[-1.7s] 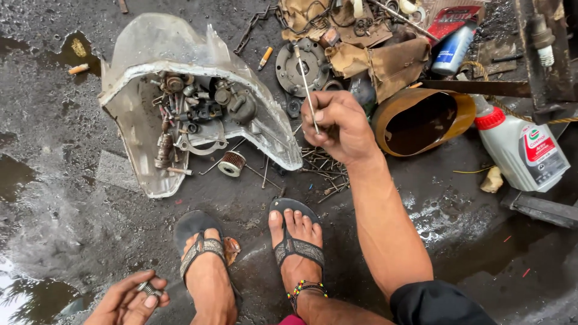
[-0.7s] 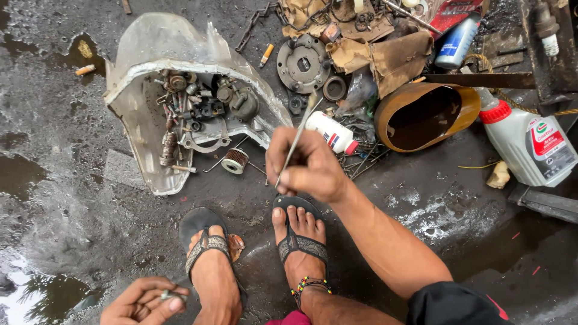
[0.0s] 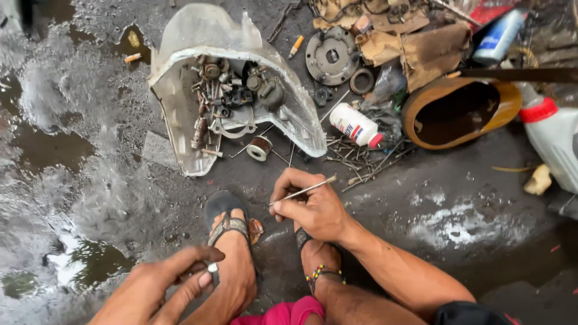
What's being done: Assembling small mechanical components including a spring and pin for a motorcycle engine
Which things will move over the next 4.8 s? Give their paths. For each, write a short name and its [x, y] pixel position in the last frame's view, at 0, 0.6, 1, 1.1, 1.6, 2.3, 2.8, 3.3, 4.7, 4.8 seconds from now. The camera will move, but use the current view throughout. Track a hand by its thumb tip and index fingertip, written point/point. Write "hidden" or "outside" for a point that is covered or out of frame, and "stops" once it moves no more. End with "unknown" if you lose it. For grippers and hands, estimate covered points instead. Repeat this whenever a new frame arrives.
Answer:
thin metal spoke: [303, 190] [276, 223] [264, 241] [263, 242] [263, 240] [268, 232] [266, 232] [264, 243] [245, 228] [243, 228]
small coil spring: [210, 270] [213, 243] [218, 245] [221, 245] [223, 249] [223, 255] [222, 257] [221, 255] [228, 266] [227, 266]
small silver metal pin fitting: [213, 267] [213, 238] [218, 240] [221, 240] [223, 244] [229, 253] [228, 255] [227, 254] [231, 261] [230, 261]
left hand: [207, 271]/[218, 257] [220, 256]/[227, 236] [221, 262]/[232, 234] [223, 263]/[233, 233] [225, 267]/[235, 239] [227, 267]/[237, 252] [224, 267]/[239, 253] [227, 267]/[242, 251] [226, 266]/[246, 270] [225, 266]/[245, 271]
right hand: [275, 202]/[277, 202] [247, 236]/[239, 232] [239, 251]/[231, 249] [237, 248]/[231, 247] [238, 246]/[235, 247] [243, 247]/[242, 243] [235, 251]/[240, 245] [234, 255]/[239, 247] [239, 221]/[234, 207] [248, 208]/[244, 200]

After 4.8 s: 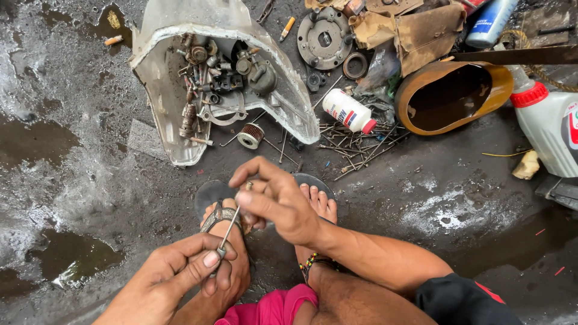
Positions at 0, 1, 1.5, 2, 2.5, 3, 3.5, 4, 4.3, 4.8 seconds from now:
thin metal spoke: [235, 218] [205, 264] [204, 245] [218, 241] [222, 239] [215, 245] [211, 229] [210, 231] [207, 225] [218, 227]
small coil spring: [219, 257] [209, 257] [206, 245] [218, 240] [222, 238] [216, 246] [213, 236] [207, 226] [209, 226] [216, 227]
small silver metal pin fitting: [221, 252] [214, 244] [207, 230] [219, 229] [222, 228] [216, 236] [210, 228] [199, 220] [197, 224] [205, 231]
left hand: [216, 257]/[237, 262] [208, 244]/[234, 247] [201, 235]/[219, 231] [213, 257]/[234, 223] [215, 251]/[238, 231] [214, 242]/[236, 236] [211, 242]/[218, 229] [202, 235]/[184, 182] [203, 239]/[195, 215] [209, 244]/[200, 227]
right hand: [239, 197]/[235, 189] [226, 213]/[222, 219] [219, 264]/[202, 208] [227, 244]/[212, 219] [234, 240]/[217, 218] [222, 251]/[214, 223] [223, 243]/[212, 217] [226, 244]/[219, 216] [224, 240]/[220, 212] [227, 237]/[216, 219]

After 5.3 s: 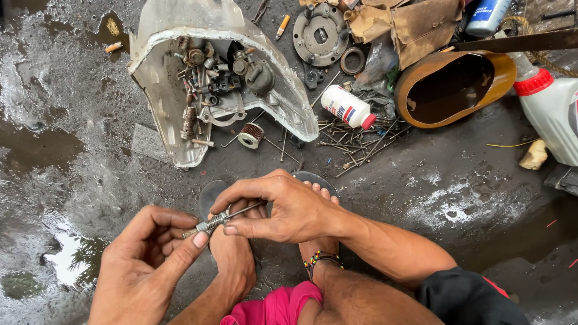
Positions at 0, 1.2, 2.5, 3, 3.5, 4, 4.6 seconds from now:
thin metal spoke: [222, 219] [229, 222] [211, 229] [220, 201] [242, 151] hidden hidden
small coil spring: [218, 220] [220, 226] [251, 199] [299, 182] [335, 196] [257, 184] hidden
small silver metal pin fitting: [203, 227] hidden [238, 208] [286, 184] [319, 199] hidden hidden
left hand: [203, 239]/[195, 227] [213, 246]/[214, 222] [208, 241]/[177, 256] [176, 228]/[162, 239] [229, 167]/[228, 172] [223, 179]/[239, 192] [241, 198]/[249, 227]
right hand: [229, 229]/[213, 212] [226, 224]/[215, 205] [252, 208]/[245, 192] [307, 170]/[304, 190] [332, 215]/[336, 184] [262, 197]/[266, 171] [237, 213]/[264, 206]

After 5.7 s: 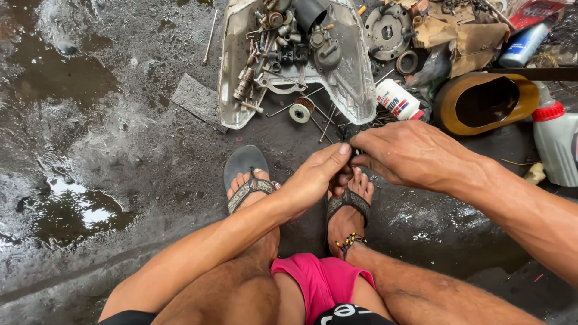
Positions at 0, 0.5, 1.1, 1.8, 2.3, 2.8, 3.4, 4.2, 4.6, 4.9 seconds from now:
left hand: [347, 145]/[350, 169] [341, 143]/[341, 170] [344, 149]/[346, 155] [338, 147]/[334, 172] [347, 152]/[343, 163] [344, 153]/[329, 171] [344, 155]/[328, 170] [343, 154]/[333, 164] [342, 149]/[331, 171] [344, 152]/[332, 164]
right hand: [356, 160]/[364, 154] [357, 162]/[360, 152] [353, 166]/[357, 149] [348, 166]/[368, 163] [350, 174]/[369, 167] [353, 172]/[370, 164] [352, 174]/[373, 162] [359, 171]/[373, 162] [345, 171]/[366, 160] [350, 168]/[372, 163]

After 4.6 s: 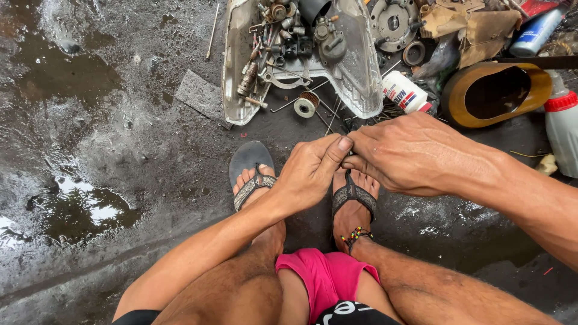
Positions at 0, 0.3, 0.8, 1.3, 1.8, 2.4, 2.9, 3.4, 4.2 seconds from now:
small coil spring: hidden hidden hidden hidden hidden hidden [339, 122] [319, 130] [321, 135]
small silver metal pin fitting: hidden hidden [333, 153] hidden hidden hidden [333, 136] [340, 141] [342, 133]
left hand: [347, 143]/[336, 166] [348, 145]/[336, 158] [352, 148]/[339, 158] [347, 146]/[331, 165] [349, 150]/[337, 159] [344, 141]/[341, 156] [332, 136]/[340, 105] [338, 137]/[331, 119] [337, 139]/[338, 123]
right hand: [350, 165]/[371, 154] [355, 162]/[377, 157] [358, 162]/[374, 152] [354, 164]/[374, 154] [352, 164]/[374, 158] [359, 160]/[361, 157] [369, 136]/[353, 133] [363, 150]/[361, 146] [354, 140]/[356, 132]

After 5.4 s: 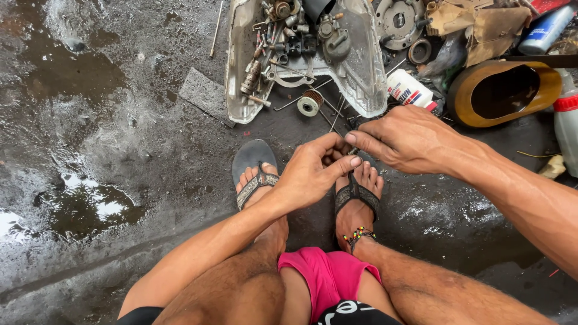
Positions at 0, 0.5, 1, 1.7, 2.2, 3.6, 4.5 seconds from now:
left hand: [357, 157]/[353, 158] [351, 152]/[358, 146] [349, 155]/[359, 158] [355, 161]/[354, 165] [350, 158]/[354, 163] [344, 160]/[344, 163] [344, 158]/[348, 161]
right hand: [350, 134]/[380, 153] [352, 137]/[363, 147] [351, 141]/[359, 146] [353, 146]/[356, 143] [355, 145]/[361, 147] [359, 152]/[357, 147] [358, 150]/[360, 145]

